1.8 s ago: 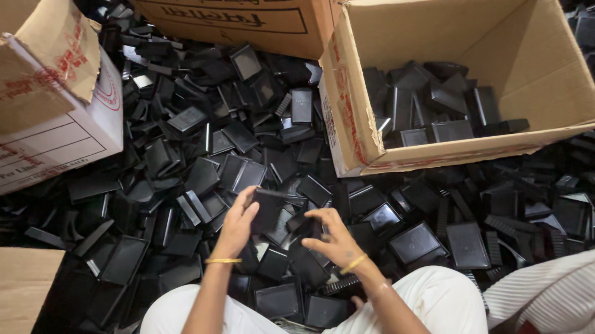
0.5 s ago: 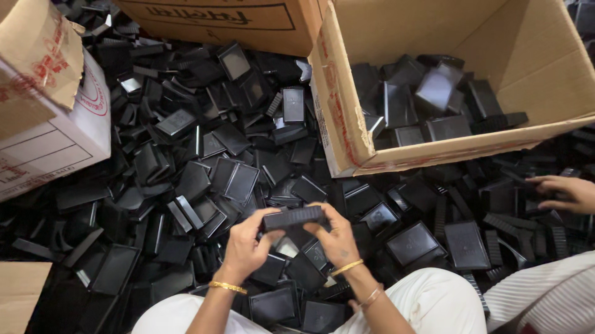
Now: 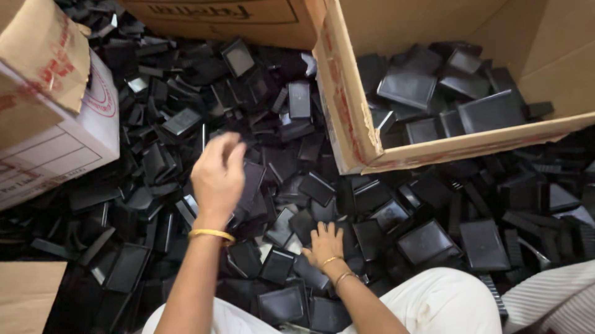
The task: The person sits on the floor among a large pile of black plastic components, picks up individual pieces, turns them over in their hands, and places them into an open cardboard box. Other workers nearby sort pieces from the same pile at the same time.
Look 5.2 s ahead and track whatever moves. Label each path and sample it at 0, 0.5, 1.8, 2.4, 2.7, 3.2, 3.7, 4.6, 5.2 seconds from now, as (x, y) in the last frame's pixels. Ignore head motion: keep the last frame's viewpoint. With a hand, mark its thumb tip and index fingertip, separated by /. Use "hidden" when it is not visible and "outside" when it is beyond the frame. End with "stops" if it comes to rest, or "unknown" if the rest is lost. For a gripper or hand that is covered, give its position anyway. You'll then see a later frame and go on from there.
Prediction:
black plastic case: hidden hidden (294, 237) (303, 226) (351, 142) (444, 50) stops
black plastic case: hidden hidden hidden hidden hidden hidden (245, 196) (255, 206) (299, 229)
left hand: (239, 145)/(236, 137) (224, 216)/(220, 208) (297, 261)/(294, 232) (286, 243)/(279, 223) (242, 220)/(236, 204) (240, 225)/(230, 211) (230, 229)/(220, 203) (255, 226)/(240, 207) (283, 268)/(282, 235)
right hand: (299, 251)/(314, 231) (302, 229)/(316, 206) (307, 261)/(309, 209) (312, 237)/(314, 211) (377, 169)/(389, 153) (306, 269)/(310, 237) (303, 238)/(299, 223) (288, 245)/(266, 225) (314, 254)/(304, 205)

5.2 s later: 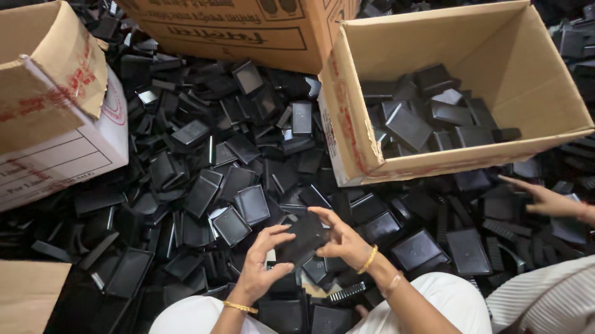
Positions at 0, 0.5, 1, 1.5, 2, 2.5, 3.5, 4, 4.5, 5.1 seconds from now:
black plastic case: (299, 238) (298, 240) (299, 236) (494, 41) (486, 110) stops
black plastic case: hidden hidden hidden hidden hidden (267, 181) (302, 235) (306, 237) (317, 231) (491, 52)
left hand: (291, 268)/(290, 237) (286, 273)/(291, 244) (281, 248)/(275, 229) (224, 208)/(222, 201) (229, 204)/(221, 195) (283, 178)/(262, 172) (315, 260)/(299, 219) (315, 258)/(304, 223) (310, 255)/(307, 226) (184, 201)/(176, 195)
right hand: (320, 255)/(309, 210) (316, 260)/(315, 206) (309, 236)/(308, 219) (344, 178)/(345, 171) (314, 257)/(310, 232) (335, 243)/(349, 205) (326, 242)/(324, 203) (324, 252)/(328, 198) (340, 220)/(334, 198) (372, 175)/(378, 164)

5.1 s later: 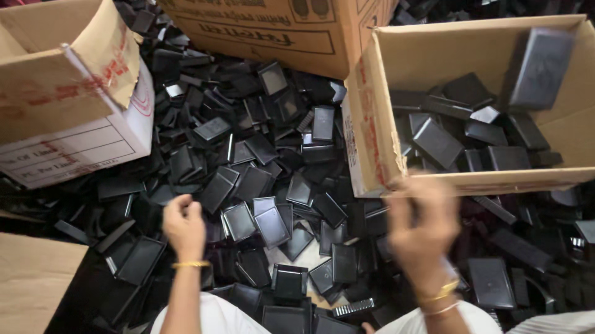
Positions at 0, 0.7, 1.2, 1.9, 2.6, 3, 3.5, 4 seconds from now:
black plastic case: (539, 70) (448, 108) (448, 108) (448, 108) hidden hidden hidden hidden
black plastic case: hidden hidden hidden (322, 141) (322, 141) (305, 211) (315, 243) (324, 240)
ribbed black plastic cap: hidden hidden (345, 261) (355, 232) (340, 238) (336, 238) hidden hidden
left hand: (196, 199)/(188, 192) (204, 198)/(190, 188) (231, 227)/(201, 210) (283, 204)/(282, 199) (327, 180)/(322, 165) (289, 222)/(290, 209) (317, 261)/(304, 225) (323, 275)/(319, 236)
right hand: (393, 194)/(401, 184) (326, 284)/(331, 250) (338, 285)/(339, 237) (349, 230)/(359, 212) (341, 231)/(350, 214) (338, 234)/(342, 210) (329, 256)/(324, 225) (329, 251)/(330, 217)

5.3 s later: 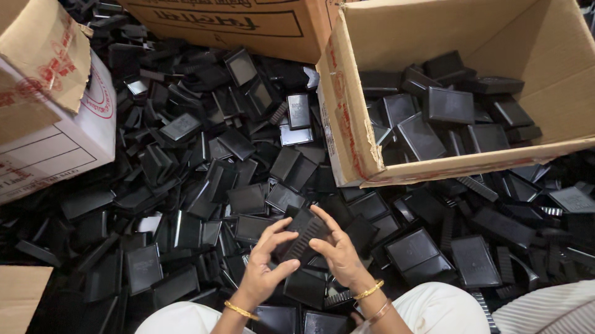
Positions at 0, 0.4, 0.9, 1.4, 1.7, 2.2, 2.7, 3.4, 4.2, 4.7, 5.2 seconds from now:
black plastic case: (302, 238) (303, 239) (307, 235) (299, 229) (307, 226) hidden hidden hidden hidden hidden hidden
black plastic case: hidden hidden hidden hidden hidden hidden (287, 217) (296, 248) (296, 253) (312, 289) (306, 254)
left hand: (296, 264)/(294, 236) (296, 273)/(297, 247) (307, 264)/(294, 226) (287, 250)/(282, 224) (279, 243)/(267, 217) (284, 268)/(292, 243) (275, 228)/(275, 214) (300, 289)/(290, 248) (291, 294)/(289, 255) (299, 309)/(311, 278) (303, 289)/(290, 251)
right hand: (313, 245)/(313, 211) (311, 258)/(327, 198) (319, 231)/(330, 199) (317, 231)/(314, 213) (340, 231)/(339, 212) (302, 203)/(286, 171) (318, 219)/(330, 209) (308, 274)/(316, 229) (306, 279)/(314, 234) (312, 296)/(318, 268) (320, 269)/(316, 225)

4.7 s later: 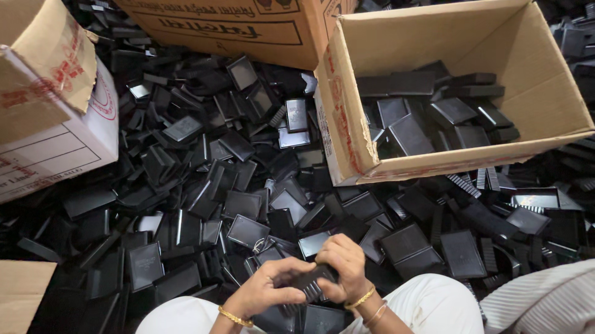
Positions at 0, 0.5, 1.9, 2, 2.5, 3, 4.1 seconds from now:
black plastic case: (311, 281) (305, 248) (473, 51) (411, 87) stops
black plastic case: hidden hidden hidden hidden hidden (280, 231) (298, 255)
left hand: (300, 297)/(311, 268) (304, 277)/(291, 241) (279, 245)/(281, 230) (291, 261)/(293, 240) (288, 304)/(295, 265) (297, 244)/(270, 213) (298, 283)/(299, 253)
right hand: (314, 279)/(319, 256) (320, 255)/(316, 218) (422, 165)/(431, 166) (354, 212)/(351, 204) (338, 243)/(335, 230) (309, 265)/(313, 254) (304, 283)/(309, 234)

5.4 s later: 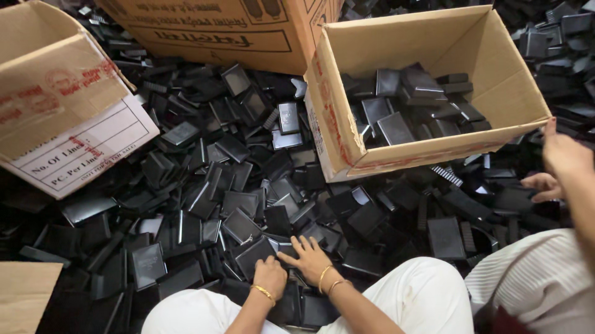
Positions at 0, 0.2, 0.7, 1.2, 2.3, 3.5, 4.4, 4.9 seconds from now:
black plastic case: hidden hidden (281, 234) (284, 229) (298, 226) (387, 137) stops
black plastic case: hidden hidden hidden hidden hidden (304, 233) (299, 222) (423, 77)
left hand: (280, 280)/(280, 274) (278, 260)/(279, 246) (283, 236)/(278, 224) (288, 246)/(281, 218) (285, 242)/(282, 225) (302, 257)/(298, 223) (290, 239)/(283, 222) (270, 258)/(266, 233)
right hand: (289, 264)/(264, 242) (293, 253)/(276, 227) (291, 243)/(292, 214) (287, 247)/(289, 212) (307, 222)/(306, 204) (326, 209)/(312, 201) (312, 223)/(311, 207) (332, 203)/(328, 194)

